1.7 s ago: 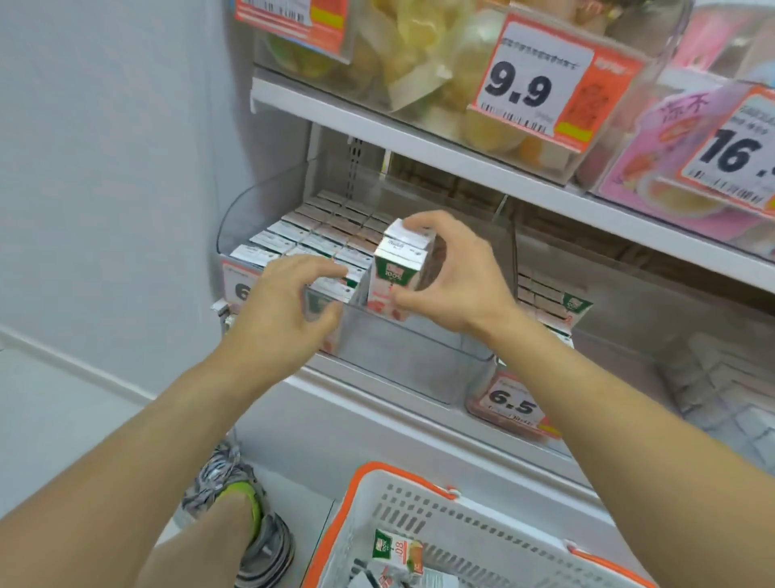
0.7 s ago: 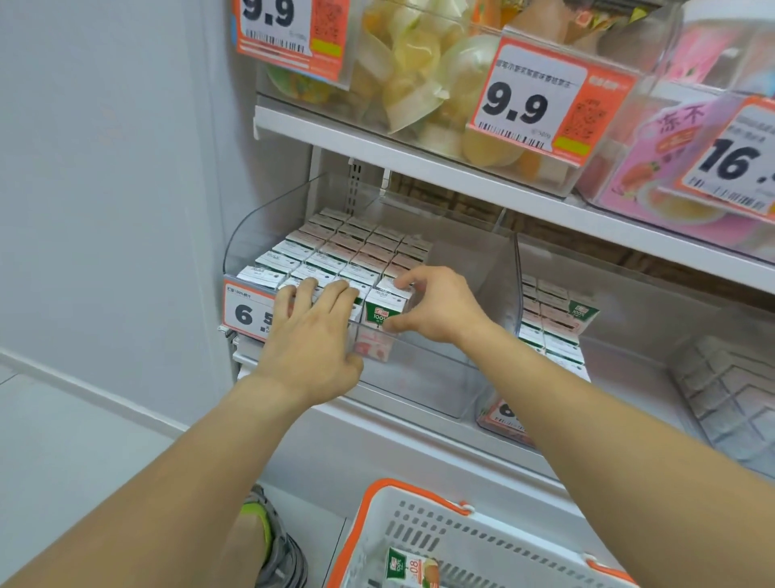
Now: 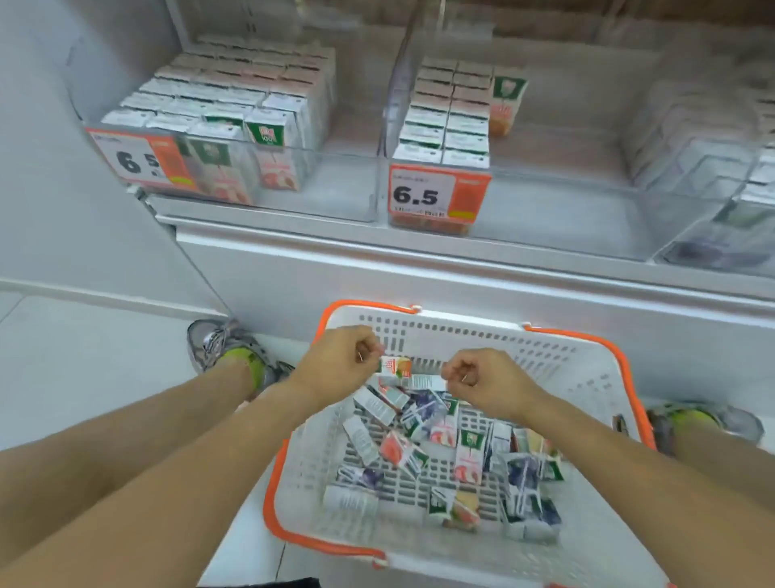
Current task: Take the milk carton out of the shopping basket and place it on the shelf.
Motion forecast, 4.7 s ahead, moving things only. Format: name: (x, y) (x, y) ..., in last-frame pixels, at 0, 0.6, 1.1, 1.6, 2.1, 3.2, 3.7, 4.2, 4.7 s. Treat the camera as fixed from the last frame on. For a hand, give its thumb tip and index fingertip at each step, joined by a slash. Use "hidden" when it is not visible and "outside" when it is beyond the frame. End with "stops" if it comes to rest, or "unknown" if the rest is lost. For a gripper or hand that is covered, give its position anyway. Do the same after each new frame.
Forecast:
pink peach drink carton: (361, 439) (361, 439) (377, 443) (429, 392) (478, 321) (657, 218) (646, 220) (612, 206) (426, 186)
purple grape drink carton: (523, 478) (523, 478) (499, 481) (496, 371) (545, 320) outside outside outside outside
left hand: (375, 354)/(376, 360) (367, 449)/(371, 410) (383, 442)/(378, 419) (444, 367)/(420, 372) (500, 292)/(470, 312) (678, 197)/(677, 202) (668, 188)/(659, 217) (628, 174)/(626, 190) (455, 129)/(441, 146)
right hand: (449, 387)/(446, 385) (533, 495)/(518, 452) (502, 504)/(501, 468) (493, 385)/(507, 365) (547, 347)/(525, 322) outside outside outside (446, 172)/(439, 137)

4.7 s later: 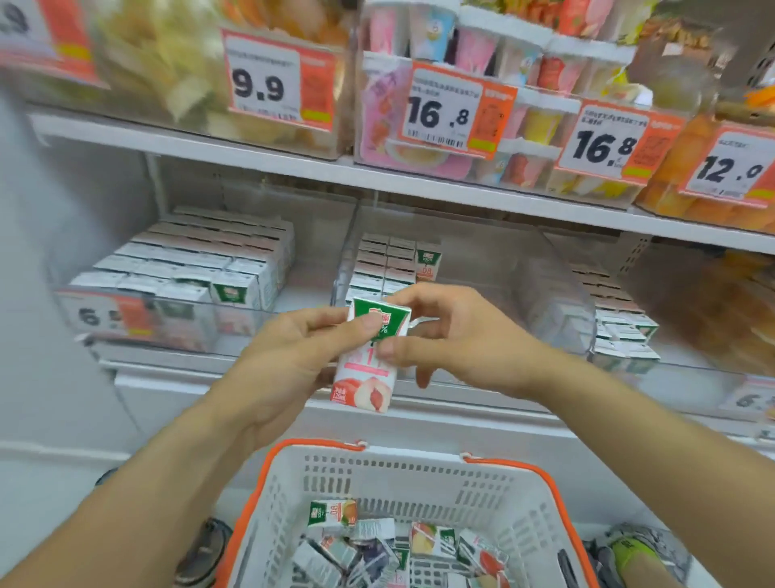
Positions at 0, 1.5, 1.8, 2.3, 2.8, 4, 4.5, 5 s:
pink peach drink carton: (369, 355) (227, 321) stops
pink peach drink carton: (317, 565) (317, 565) (317, 565) (317, 565) (319, 573) (399, 512) (470, 447) (516, 419)
purple grape drink carton: (374, 565) (374, 565) (374, 565) (374, 565) (371, 567) (458, 507) (522, 438) (666, 378)
left hand: (389, 328)/(380, 325) (176, 310)/(177, 313) (300, 418)/(299, 425) outside (321, 562)/(302, 559) (403, 494)/(395, 493) (508, 419)/(492, 424) (523, 388)/(516, 398)
right hand: (383, 350)/(378, 322) (259, 306)/(249, 292) (379, 485)/(370, 482) outside/(425, 584) (374, 564)/(383, 542) (449, 547)/(430, 500) (537, 460)/(503, 429) (674, 385)/(630, 355)

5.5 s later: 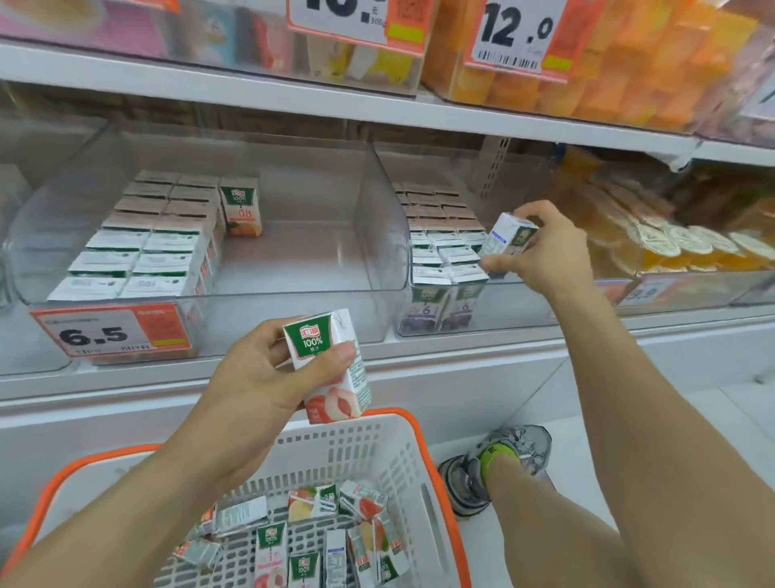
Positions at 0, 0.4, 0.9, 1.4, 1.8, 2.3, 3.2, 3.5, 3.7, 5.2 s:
pink peach drink carton: (328, 366) (345, 359) (326, 355) (250, 340) outside outside (51, 199) (28, 202) stops
purple grape drink carton: (507, 242) (492, 258) stops
pink peach drink carton: (304, 570) (304, 570) (304, 570) (304, 570) (304, 570) (304, 570) (304, 570) (304, 570) (304, 570) outside
left hand: (359, 354)/(332, 332) (379, 342)/(348, 324) (345, 341)/(327, 320) (280, 327)/(262, 298) outside outside (19, 186)/(18, 151) outside outside outside
right hand: (478, 264)/(515, 223) (491, 269)/(493, 239) (483, 266)/(490, 248) (393, 236)/(387, 224) outside outside outside outside (51, 430)/(24, 430) outside/(289, 559)

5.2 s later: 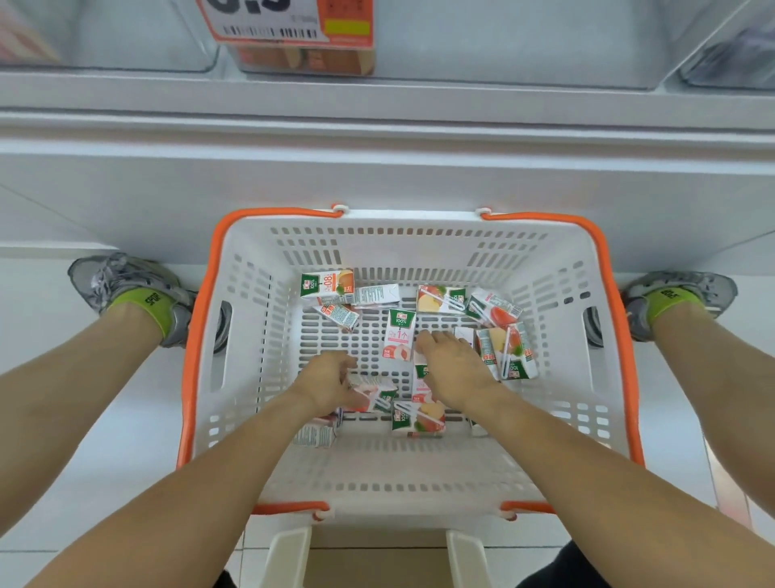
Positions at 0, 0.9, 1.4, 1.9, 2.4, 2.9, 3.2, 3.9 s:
pink peach drink carton: (371, 393) (357, 341) (371, 343) (397, 332) (346, 324) outside hidden outside
pink peach drink carton: (423, 378) (430, 320) (438, 330) (418, 345) (367, 326) (177, 238) outside outside
left hand: (368, 404)/(354, 364) (357, 348)/(356, 347) (377, 359)/(368, 338) (416, 347)/(400, 333) (356, 354)/(357, 312) (167, 268)/(187, 63) unknown
right hand: (436, 373)/(421, 342) (428, 330)/(448, 319) (455, 324)/(451, 304) (431, 327)/(429, 301) (372, 302)/(372, 268) (147, 210)/(108, 55) unknown

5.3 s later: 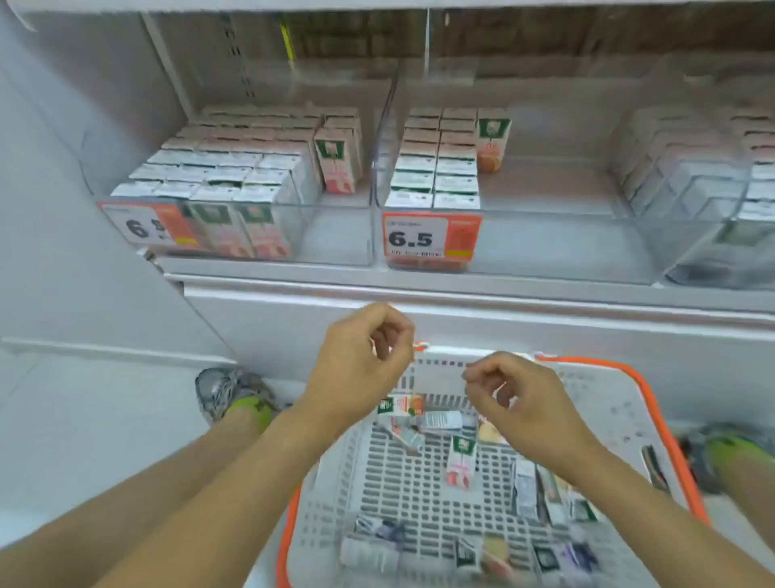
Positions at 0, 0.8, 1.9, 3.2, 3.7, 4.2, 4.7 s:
purple grape drink carton: (377, 529) (389, 532) (432, 471) (432, 348) (444, 232) (432, 228) (623, 241)
orange drink carton: (483, 555) (478, 552) (487, 480) (525, 340) (523, 129) (492, 147) (491, 150)
left hand: (403, 332)/(408, 336) (382, 527)/(388, 517) (420, 462)/(416, 456) (446, 341)/(451, 310) (454, 192)/(456, 188) (437, 192)/(434, 176) (652, 202)/(600, 148)
right hand: (469, 387)/(465, 383) (479, 571)/(477, 530) (475, 488)/(481, 478) (527, 338)/(519, 301) (507, 143)/(533, 103) (494, 147)/(523, 113) (642, 224)/(618, 182)

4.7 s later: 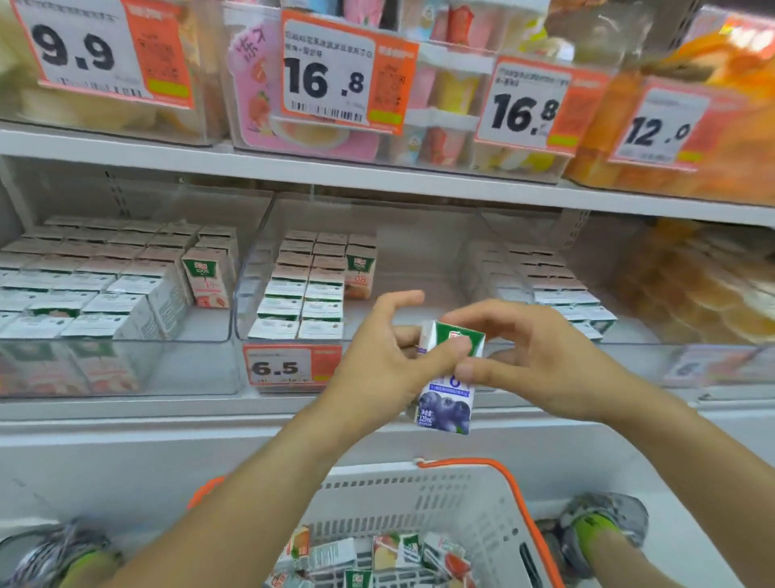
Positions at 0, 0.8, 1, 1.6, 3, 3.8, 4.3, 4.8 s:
purple grape drink carton: (448, 377) (655, 306) (624, 332) (607, 351) hidden (611, 358) stops
pink peach drink carton: (357, 580) (357, 580) (357, 580) (357, 580) outside outside (375, 502) (508, 320)
purple grape drink carton: outside outside outside outside outside (396, 573) (450, 509) (674, 288)
left hand: (464, 345)/(427, 295) (542, 346)/(535, 319) (537, 349)/(536, 333) (529, 347)/(528, 337) outside outside (411, 532)/(427, 502) (546, 324)/(537, 304)
right hand: (454, 369)/(437, 330) (656, 308)/(660, 277) (623, 331)/(621, 303) (627, 336)/(607, 330) outside/(420, 580) outside/(387, 578) (463, 558)/(431, 492) (675, 303)/(685, 280)

